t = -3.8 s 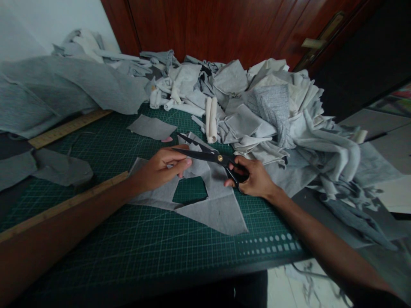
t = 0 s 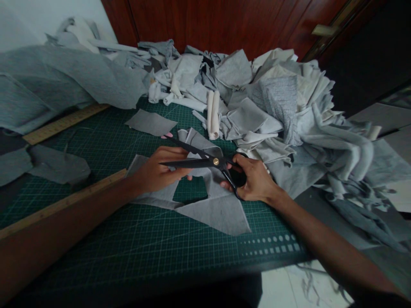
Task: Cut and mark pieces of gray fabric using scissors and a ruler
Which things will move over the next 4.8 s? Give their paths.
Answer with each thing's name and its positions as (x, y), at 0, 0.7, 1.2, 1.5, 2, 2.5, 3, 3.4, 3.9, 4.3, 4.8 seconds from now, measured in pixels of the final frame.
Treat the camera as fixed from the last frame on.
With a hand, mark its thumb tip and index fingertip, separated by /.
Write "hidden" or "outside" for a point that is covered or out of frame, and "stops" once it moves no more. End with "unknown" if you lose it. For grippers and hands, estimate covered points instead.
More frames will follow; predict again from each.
left hand: (192, 165)/(190, 177) (194, 163)/(189, 175) (195, 162)/(189, 173) (194, 164)/(196, 170) (191, 160)/(187, 172) (194, 161)/(193, 164) (190, 158)/(193, 162) (190, 156)/(187, 164) (190, 158)/(190, 162) (189, 160)/(189, 159) (195, 165)/(195, 162)

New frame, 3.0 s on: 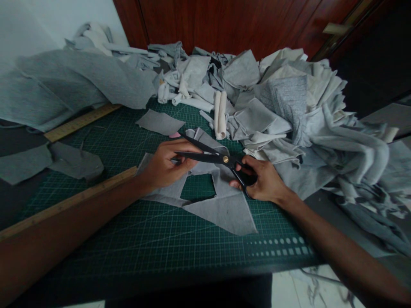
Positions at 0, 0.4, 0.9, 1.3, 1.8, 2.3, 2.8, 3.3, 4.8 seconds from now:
black tailor scissors: (225, 159) (225, 161) (225, 160) (225, 159) (227, 157) (227, 157) (227, 157) (230, 152) (227, 155)
small gray fabric piece: (203, 166) (203, 169) (204, 169) (201, 168) (205, 163) (205, 163) (199, 161) (196, 150) (194, 142)
left hand: (199, 157)/(201, 160) (199, 154)/(195, 162) (198, 156)/(198, 160) (197, 159)/(197, 157) (203, 163)/(202, 160) (199, 159)/(196, 157) (196, 155)/(195, 153) (201, 148)/(190, 141) (189, 139)/(185, 141)
right hand: (229, 185)/(238, 173) (229, 186)/(238, 174) (229, 185)/(239, 174) (230, 184)/(239, 174) (230, 184)/(239, 173) (230, 183)/(240, 173) (230, 183)/(242, 173) (232, 178)/(244, 170) (235, 176)/(246, 171)

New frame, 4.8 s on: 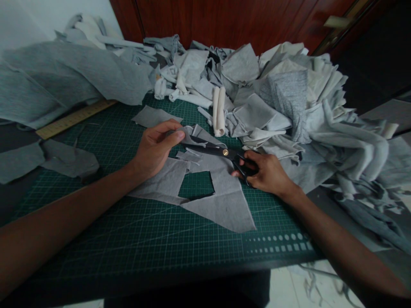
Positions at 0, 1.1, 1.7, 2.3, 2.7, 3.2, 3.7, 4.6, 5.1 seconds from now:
black tailor scissors: (225, 152) (230, 147) (231, 146) (228, 148) (229, 149) (229, 148) (228, 150) stops
small gray fabric piece: (191, 139) (191, 140) (198, 143) (201, 152) (197, 152) (186, 141) (181, 139) (175, 137) (176, 134)
left hand: (186, 135)/(182, 138) (184, 131)/(182, 132) (192, 141)/(190, 138) (199, 150)/(190, 162) (195, 145)/(192, 148) (185, 135)/(182, 140) (184, 130)/(178, 140) (180, 127)/(175, 138) (179, 128)/(171, 138)

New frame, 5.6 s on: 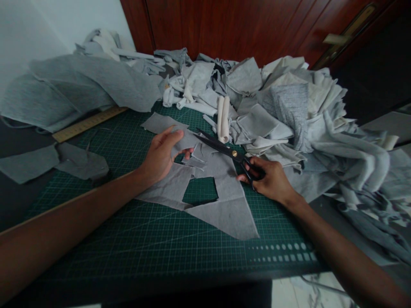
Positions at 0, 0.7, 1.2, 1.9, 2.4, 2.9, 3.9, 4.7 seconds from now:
black tailor scissors: (234, 153) (241, 147) (241, 150) (241, 149) (235, 152) (233, 154) (229, 158) (229, 158)
small gray fabric piece: (186, 139) (188, 141) (189, 145) (193, 139) (188, 137) (188, 135) (201, 142) (196, 148)
left hand: (186, 132)/(182, 141) (200, 145)/(185, 145) (201, 145)/(198, 135) (196, 136)/(190, 140) (195, 134)/(186, 139) (193, 135)/(187, 139) (201, 154)/(197, 141) (204, 162)/(205, 152)
right hand: (235, 178)/(248, 174) (238, 172)/(254, 173) (238, 176)/(249, 176) (239, 176)/(247, 175) (238, 174)/(249, 172) (237, 178)/(248, 174) (232, 186)/(243, 176) (233, 184)/(245, 178)

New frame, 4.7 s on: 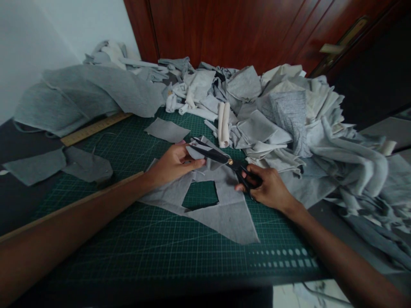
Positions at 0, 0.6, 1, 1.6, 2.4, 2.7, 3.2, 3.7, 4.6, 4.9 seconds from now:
small gray fabric piece: (197, 152) (197, 152) (198, 146) (196, 145) (195, 139) (195, 139) (196, 139) (194, 148) (193, 142) (193, 141)
left hand: (206, 166)/(206, 156) (206, 164)/(206, 156) (200, 150)/(196, 149) (197, 147)/(185, 141) (197, 143)/(189, 144) (197, 145)/(188, 142) (195, 144)/(188, 139) (199, 150)/(198, 147) (200, 151)/(197, 156) (203, 151)/(198, 162)

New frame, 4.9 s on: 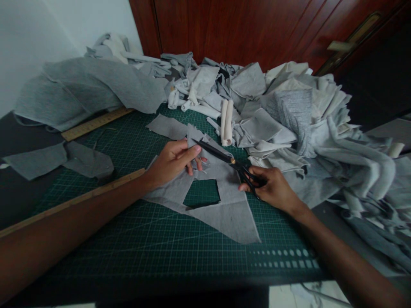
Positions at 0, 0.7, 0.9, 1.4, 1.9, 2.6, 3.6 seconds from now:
small gray fabric piece: (195, 138) (197, 146) (197, 144) (197, 145) (201, 147) (191, 145) (201, 149)
left hand: (206, 148)/(200, 160) (209, 161)/(202, 171) (209, 161)/(202, 171) (209, 159)/(201, 171) (207, 159)/(198, 166) (192, 141)/(189, 148) (204, 149)/(200, 151)

